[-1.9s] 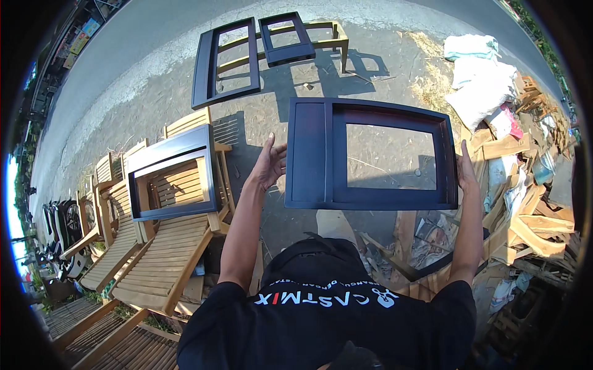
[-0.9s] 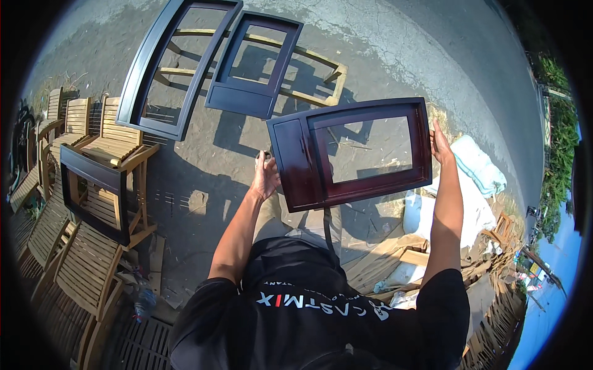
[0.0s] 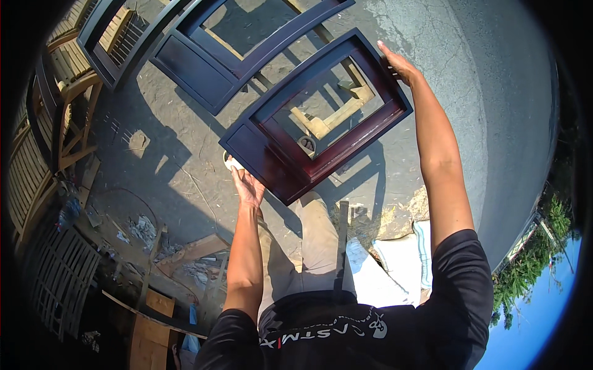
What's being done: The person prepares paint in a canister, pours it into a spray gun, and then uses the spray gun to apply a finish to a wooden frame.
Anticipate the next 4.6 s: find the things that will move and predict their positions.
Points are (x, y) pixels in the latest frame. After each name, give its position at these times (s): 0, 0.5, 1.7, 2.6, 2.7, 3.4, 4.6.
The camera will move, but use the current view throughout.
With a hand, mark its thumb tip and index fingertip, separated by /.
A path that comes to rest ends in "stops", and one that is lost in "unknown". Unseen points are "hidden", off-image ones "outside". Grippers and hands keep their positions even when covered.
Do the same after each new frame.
small dark glossy wooden frame: (317, 116) (310, 107) (301, 109) (305, 103) (305, 103) (314, 99) (307, 102)
left hand: (231, 166)/(253, 156) (232, 164)/(255, 152) (187, 132)/(209, 120) (197, 140)/(219, 139) (203, 148)/(229, 145) (216, 149)/(242, 142) (210, 196)/(223, 191)
right hand: (378, 42)/(382, 58) (370, 32)/(375, 51) (367, 34)/(373, 53) (372, 25)/(374, 42) (374, 25)/(376, 44) (382, 30)/(384, 46) (363, 199)/(369, 205)

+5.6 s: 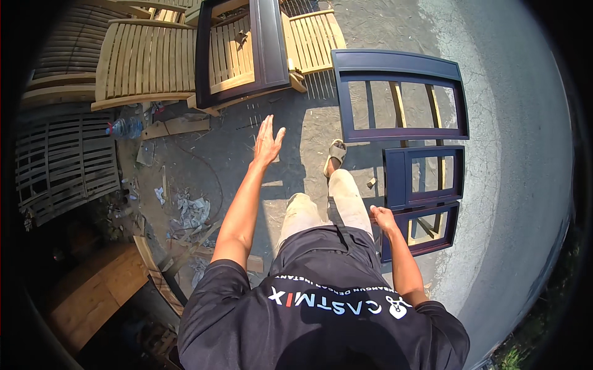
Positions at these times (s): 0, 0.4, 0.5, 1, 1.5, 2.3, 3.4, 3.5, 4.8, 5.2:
left hand: (285, 130)/(272, 115) (289, 70)/(273, 56) (289, 64)/(274, 50) (285, 50)/(276, 35) (339, 83)/(339, 65) (359, 91)/(365, 75) (261, 188)/(266, 185) (256, 189)/(260, 189) (211, 147)/(214, 143) (224, 142)/(220, 151)
right hand: (371, 206)/(370, 215) (388, 200)/(386, 209) (386, 213)/(384, 222) (339, 177)/(337, 187) (322, 186)/(321, 193) (335, 206)/(328, 213) (348, 215)/(344, 222) (332, 217)/(328, 223) (288, 131)/(290, 138) (301, 172)/(296, 184)

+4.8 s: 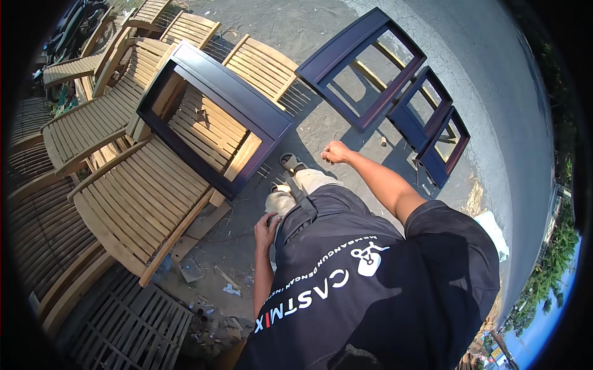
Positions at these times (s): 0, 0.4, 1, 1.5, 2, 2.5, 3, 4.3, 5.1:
large dark glossy wooden frame: (363, 69) (363, 69) (363, 69) (363, 74) (363, 72) (363, 77) (364, 81) (426, 80) (379, 48)
left hand: (278, 218)/(274, 213) (285, 205)/(286, 214) (330, 108)/(328, 102) (322, 65)/(308, 53) (310, 58)/(305, 57) (322, 50)/(313, 57) (333, 47)/(318, 53) (376, 35)/(364, 17) (339, 52)/(350, 63)
right hand: (323, 155)/(327, 160) (354, 176)/(355, 187) (338, 158)/(351, 161) (338, 157)/(348, 162) (348, 144)/(352, 151) (397, 86)/(407, 93) (396, 84)/(410, 95) (453, 94)/(448, 100) (396, 6)/(414, 7)

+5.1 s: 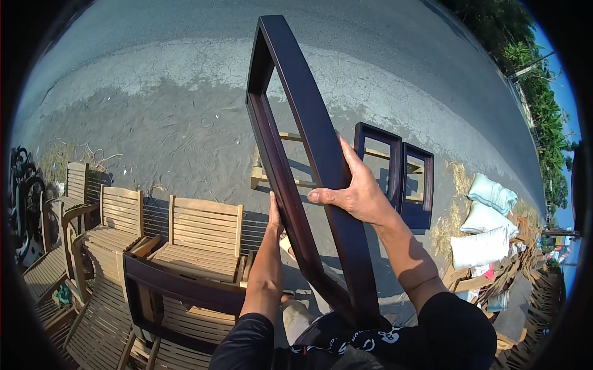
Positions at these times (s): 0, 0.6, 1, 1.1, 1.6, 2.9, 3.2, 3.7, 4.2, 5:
large dark glossy wooden frame: (310, 171) (315, 175) (292, 176) (289, 179) (292, 181) (291, 182) (298, 178) (298, 169) (298, 169) hidden
left hand: (273, 192)/(290, 189) (249, 183)/(247, 189) (245, 176)/(234, 180) (246, 175)/(236, 179) (255, 171)/(241, 176) (254, 176)/(240, 175) (254, 189)/(240, 185) (291, 224)/(274, 210) (302, 358)/(300, 353) outside
right hand: (312, 202)/(334, 135) (356, 151)/(359, 146) (337, 156)/(343, 163) (336, 156)/(342, 166) (339, 160)/(345, 170) (338, 171)/(352, 169) (357, 206)/(367, 198) (388, 253)/(393, 248) (357, 291)/(358, 288) (294, 327)/(291, 321)

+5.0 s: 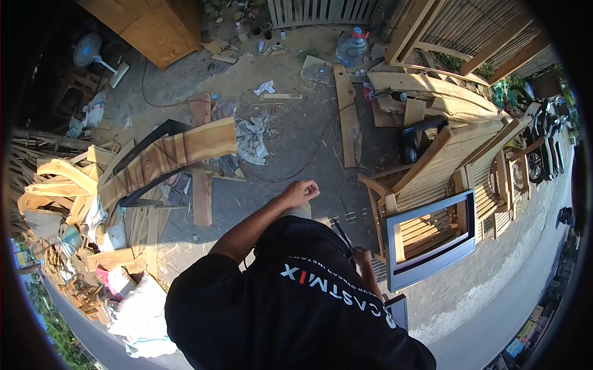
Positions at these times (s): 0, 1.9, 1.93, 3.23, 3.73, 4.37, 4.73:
small dark wooden frame: (422, 139) (422, 139) (422, 139) (415, 138) (418, 94) (293, 2) (235, 4)
left hand: (311, 196)/(309, 193) (271, 121)/(263, 115) (274, 121)/(265, 114) (252, 82)/(249, 84) (291, 75)/(291, 79) outside outside
right hand: (347, 250)/(348, 249) (360, 103)/(368, 115) (365, 102)/(373, 114) (417, 133)/(417, 143) (430, 104)/(419, 108) (320, 12)/(330, 17) (297, 13)/(299, 20)

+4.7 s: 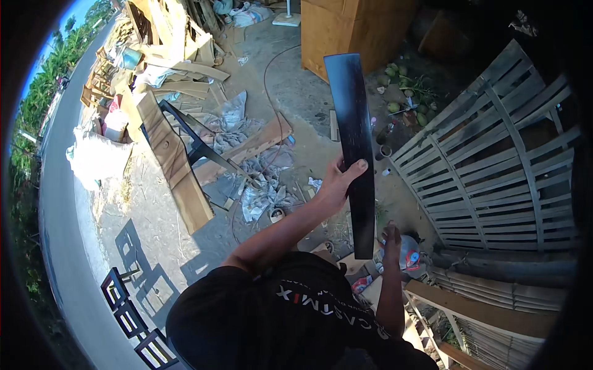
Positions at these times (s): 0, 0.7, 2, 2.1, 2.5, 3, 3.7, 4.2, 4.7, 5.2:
small dark wooden frame: (355, 153) (185, 142) (175, 152) (171, 150) (168, 134) (168, 134) (168, 134) (168, 134) hidden hidden
metal air blow gun: hidden hidden hidden hidden (350, 123) (350, 123) (351, 123) (355, 233) (351, 318) (344, 310)
left hand: (365, 164)/(365, 154) (163, 168)/(163, 169) (146, 158)/(149, 159) (143, 155)/(145, 157) (143, 142)/(130, 148) (277, 143)/(276, 140) (283, 194)/(281, 194) (282, 194)/(283, 193) (310, 218)/(311, 216) (344, 291)/(352, 289)
right hand: (396, 222)/(393, 223) (246, 123)/(251, 124) (200, 173)/(205, 180) (219, 160)/(225, 168) (335, 160)/(338, 166) (345, 134)/(350, 141) (349, 121)/(354, 123) (353, 234)/(352, 236) (359, 320)/(358, 313) (351, 309)/(349, 314)

